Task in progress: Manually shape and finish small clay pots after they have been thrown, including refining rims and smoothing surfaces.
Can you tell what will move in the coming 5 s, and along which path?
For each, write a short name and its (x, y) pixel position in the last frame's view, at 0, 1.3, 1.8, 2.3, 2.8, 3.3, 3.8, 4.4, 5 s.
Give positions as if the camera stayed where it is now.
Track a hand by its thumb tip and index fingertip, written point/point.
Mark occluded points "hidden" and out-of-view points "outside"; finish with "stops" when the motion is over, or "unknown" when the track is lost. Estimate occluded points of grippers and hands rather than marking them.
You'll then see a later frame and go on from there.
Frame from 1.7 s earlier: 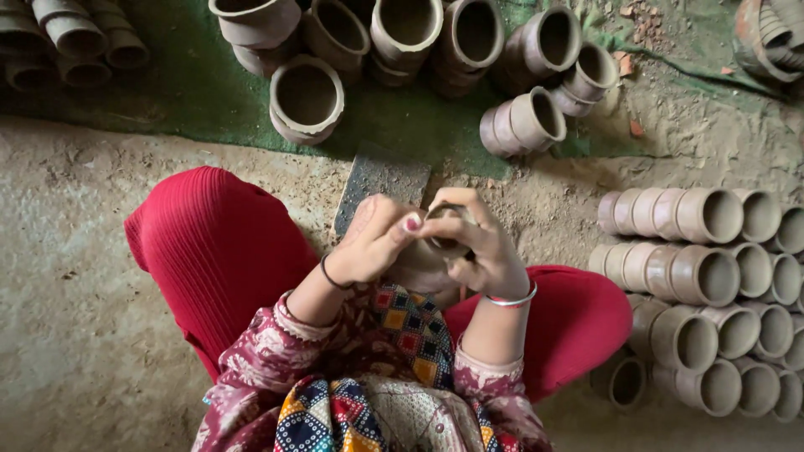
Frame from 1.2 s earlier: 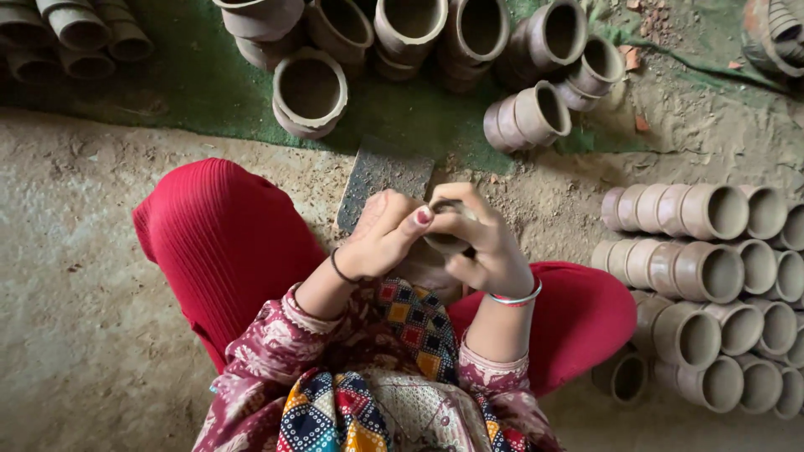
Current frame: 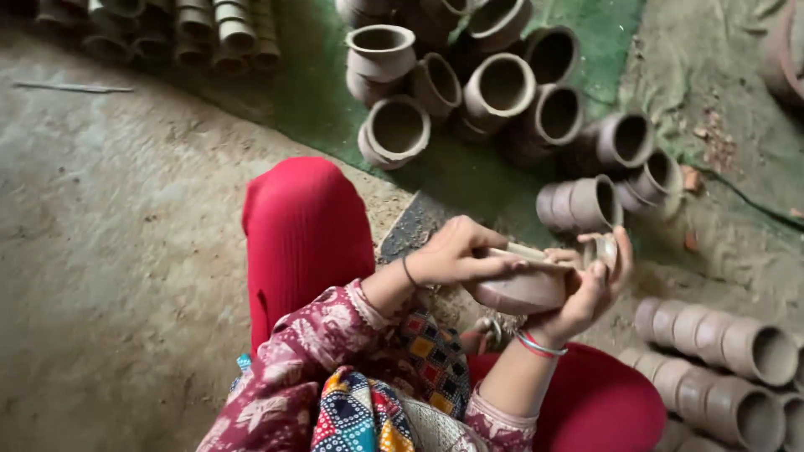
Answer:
small clay pot: (521, 281) (500, 222) (507, 226) (522, 249) (512, 242) (507, 236) (523, 257) (496, 228) (493, 230)
metal ring scraper: (601, 255) (527, 258) (528, 264) (526, 291) (521, 275) (535, 280) (549, 284) (513, 266) (497, 272)
left hand: (510, 266)/(503, 259) (502, 242)/(497, 244) (506, 250)/(496, 252) (494, 227)/(475, 247) (471, 209)/(479, 234) (455, 210)/(462, 227) (510, 256)/(494, 266) (493, 234)/(491, 241) (448, 196)/(451, 227)
right hand: (603, 266)/(623, 230) (495, 256)/(544, 232) (500, 264)/(543, 241) (496, 283)/(536, 265) (497, 277)/(531, 253) (547, 256)/(542, 233) (534, 287)/(568, 258) (490, 266)/(526, 244) (469, 279)/(504, 248)

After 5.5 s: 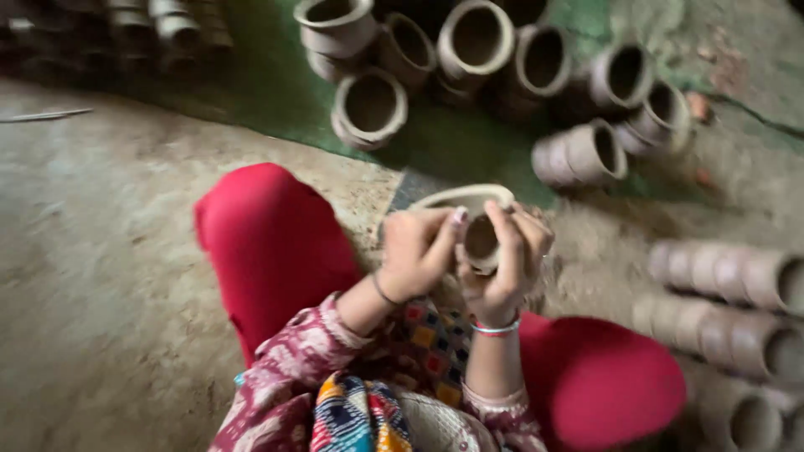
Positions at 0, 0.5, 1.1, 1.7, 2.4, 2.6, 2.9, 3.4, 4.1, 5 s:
small clay pot: (462, 211) (465, 219) (503, 234) (476, 262) (462, 250) (467, 246) (498, 258) (483, 267) (470, 247) (481, 232)
metal ring scraper: (482, 241) (484, 241) (617, 240) (563, 282) (529, 253) (523, 242) (554, 239) (561, 272) (538, 257) (533, 289)
left hand: (456, 208)/(456, 221) (466, 213)/(476, 203) (455, 207)/(481, 205) (401, 239)/(460, 243) (485, 313)/(504, 285) (495, 280)/(499, 231) (486, 310)/(508, 253) (411, 258)/(463, 247) (472, 311)/(487, 304) (425, 262)/(463, 222)
right hand: (459, 247)/(499, 208) (461, 227)/(494, 210) (610, 245)/(609, 210) (542, 298)/(552, 258) (527, 269)/(516, 234) (528, 262)/(509, 227) (568, 263)/(543, 223) (555, 288)/(553, 250) (522, 271)/(526, 237) (505, 284)/(537, 252)

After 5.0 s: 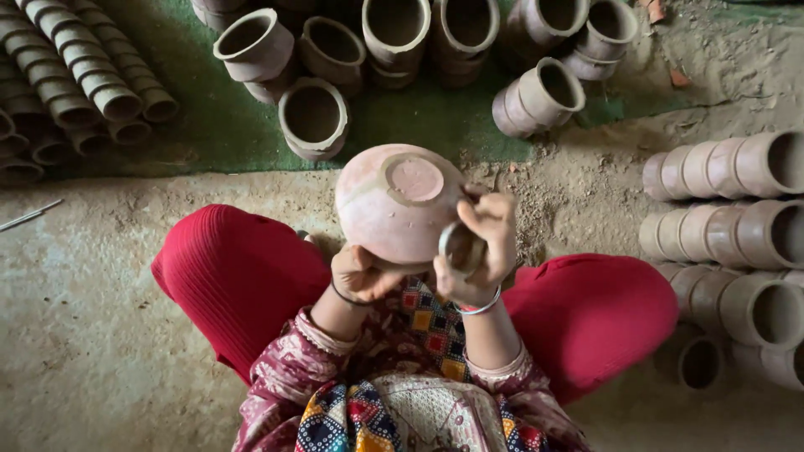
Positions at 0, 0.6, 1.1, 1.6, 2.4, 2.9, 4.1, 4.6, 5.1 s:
small clay pot: (402, 205) (397, 200) (392, 197) (393, 194) (463, 223) (405, 201) (409, 203) (401, 201) (384, 173)
metal ring scraper: (461, 247) (432, 251) (437, 240) (471, 244) (468, 235) (465, 229) (431, 243) (446, 260) (495, 196)
left hand: (357, 254)/(400, 196) (394, 261)/(423, 219) (383, 252)/(413, 194) (363, 248)/(405, 179) (430, 275)/(443, 265) (344, 173)/(388, 162) (345, 187)/(386, 171) (341, 181)/(388, 165) (347, 185)/(388, 156)
right hand: (432, 251)/(452, 207) (401, 254)/(426, 205) (407, 255)/(430, 200) (459, 251)/(467, 203) (479, 163)/(457, 141) (457, 256)/(485, 188) (400, 242)/(444, 208) (422, 268)/(439, 220) (528, 217)/(506, 161)

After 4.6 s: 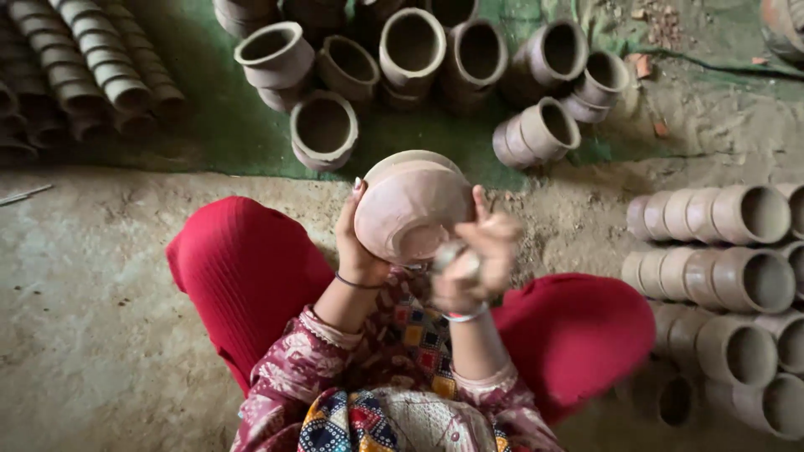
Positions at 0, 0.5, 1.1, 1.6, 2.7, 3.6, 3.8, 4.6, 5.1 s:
small clay pot: (413, 207) (391, 183) (371, 172) (444, 227) (429, 235) (421, 221) (416, 224) (412, 227) (408, 220)
metal ring scraper: (457, 262) (503, 210) (392, 247) (503, 195) (474, 259) (436, 259) (448, 285) (440, 274) (442, 262)
left hand: (356, 183)/(398, 175) (355, 191)/(396, 169) (333, 191)/(361, 173) (417, 228)/(392, 240) (407, 222)/(381, 240) (375, 215)/(380, 238) (360, 223)/(379, 239) (349, 217)/(381, 243) (359, 220)/(378, 240)
right hand: (435, 267)/(452, 226) (533, 230)/(514, 181) (370, 254)/(408, 219) (525, 207)/(506, 172) (463, 272)/(473, 220) (403, 274)/(435, 232) (415, 292)/(440, 250) (412, 286)/(435, 244) (417, 274)/(438, 230)

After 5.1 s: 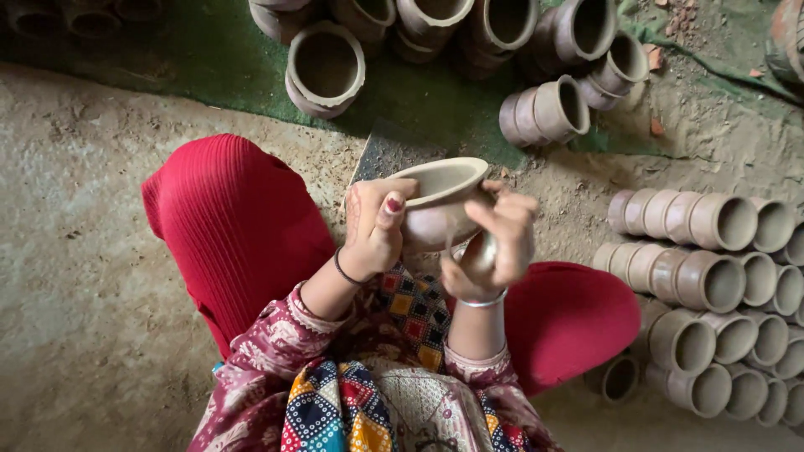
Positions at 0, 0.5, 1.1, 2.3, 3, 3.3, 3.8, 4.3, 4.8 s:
small clay pot: (440, 203) (434, 198) (462, 187) (447, 237) (454, 224) (450, 219) (451, 241) (437, 234) (437, 238)
metal ring scraper: (472, 255) (456, 242) hidden (529, 284) (543, 269) (518, 230) (552, 252) (509, 317) (508, 314)
left hand: (393, 200)/(393, 216) (399, 198)/(397, 215) (450, 233)/(451, 200) (409, 234)/(372, 225) (431, 228)/(400, 228) (446, 225)/(430, 225) (387, 189)/(378, 225) (379, 189)/(369, 217) (378, 203)/(360, 216)
right hand: (445, 264)/(470, 218) (433, 251)/(462, 209) (480, 191)/(507, 167) (523, 312)/(512, 263) (527, 298)/(527, 233) (536, 232)/(521, 194) (581, 283)/(544, 213) (483, 321)/(501, 280) (485, 330)/(503, 277)

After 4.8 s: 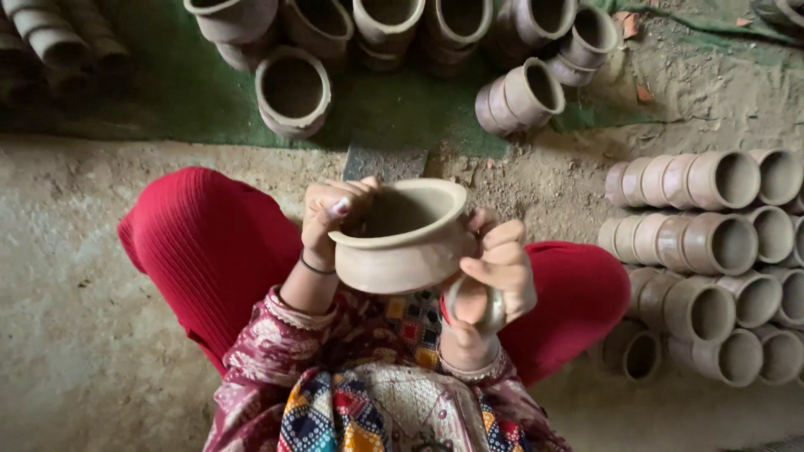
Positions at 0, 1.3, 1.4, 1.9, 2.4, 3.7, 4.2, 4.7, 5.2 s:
small clay pot: (402, 236) (402, 235) (403, 236) (405, 231) (435, 186) (431, 221) (621, 279) (596, 344) (614, 337)
metal ring scraper: (475, 303) (457, 255) (460, 273) (455, 278) (483, 154) (423, 247) (354, 199) (304, 164) (342, 187)
left hand: (341, 210)/(335, 225) (346, 210)/(340, 223) (346, 208)/(338, 222) (346, 201)/(340, 221) (407, 202)/(403, 202) (415, 237)/(413, 232) unknown
right hand: (452, 321)/(467, 267) (438, 264)/(467, 223) (434, 277)/(460, 239) (439, 278)/(459, 241) (495, 171)/(478, 145) (398, 272)/(410, 203) (571, 324)/(601, 330) (576, 343)/(583, 347) (591, 329)/(619, 334)

